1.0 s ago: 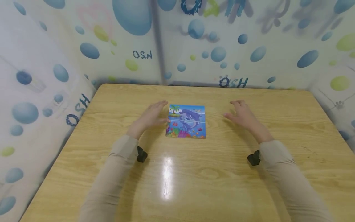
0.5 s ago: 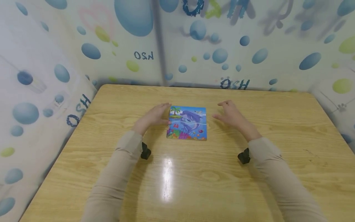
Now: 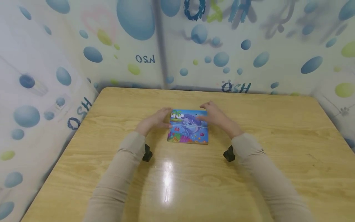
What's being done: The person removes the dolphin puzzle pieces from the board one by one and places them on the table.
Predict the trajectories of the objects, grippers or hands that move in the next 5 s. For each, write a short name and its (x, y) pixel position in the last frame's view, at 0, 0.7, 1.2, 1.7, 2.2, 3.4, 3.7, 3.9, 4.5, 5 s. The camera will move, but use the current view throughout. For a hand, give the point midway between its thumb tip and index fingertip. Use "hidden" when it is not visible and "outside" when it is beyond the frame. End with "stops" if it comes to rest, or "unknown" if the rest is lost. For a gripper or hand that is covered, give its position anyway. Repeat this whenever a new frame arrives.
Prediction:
palm tree puzzle piece: (177, 115) (177, 115) (177, 114) (177, 114) (177, 114) (180, 113) (183, 113) (188, 113) (202, 112) (212, 114)
right hand: (195, 112) (177, 115) (176, 117) (176, 117) (175, 116) (179, 111) (183, 111) (187, 110) (201, 110) (211, 112)

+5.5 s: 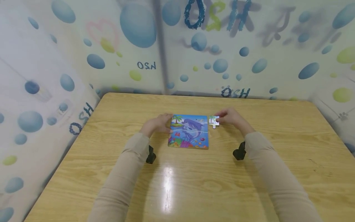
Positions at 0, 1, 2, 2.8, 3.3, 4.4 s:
right hand: (213, 118) (213, 119) (207, 114) (190, 117) (186, 121) (186, 120)

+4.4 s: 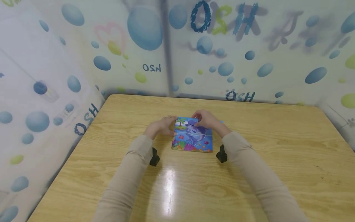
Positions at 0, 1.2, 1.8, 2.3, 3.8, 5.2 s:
dolphin head puzzle piece: (193, 122) (202, 120) (218, 120) (229, 121) (231, 126) (227, 127)
right hand: (190, 122) (201, 118) (216, 117) (227, 119) (232, 123) (210, 116)

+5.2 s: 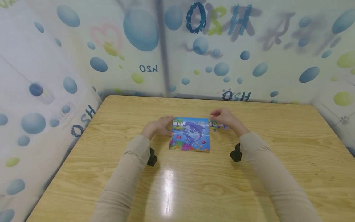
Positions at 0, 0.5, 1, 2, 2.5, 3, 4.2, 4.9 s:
right hand: (207, 116) (201, 117) (199, 119) (198, 123) (198, 124) (198, 124) (197, 122) (198, 121)

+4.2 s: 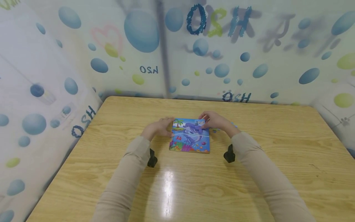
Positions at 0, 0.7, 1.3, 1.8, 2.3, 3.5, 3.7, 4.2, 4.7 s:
dolphin back and sky puzzle piece: (202, 123) (202, 122) (206, 122) (212, 122) (218, 122) (231, 122) (233, 122) (238, 122) (242, 123)
right hand: (197, 123) (199, 122) (204, 121) (210, 121) (217, 121) (229, 120) (231, 120) (236, 120) (240, 121)

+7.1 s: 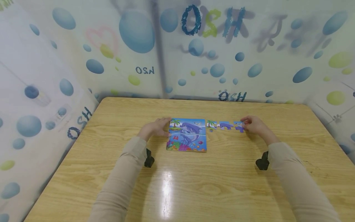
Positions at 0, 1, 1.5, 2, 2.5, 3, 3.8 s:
right hand: (239, 123) (234, 120) (227, 119) (221, 118) (213, 118) (207, 117) (196, 118)

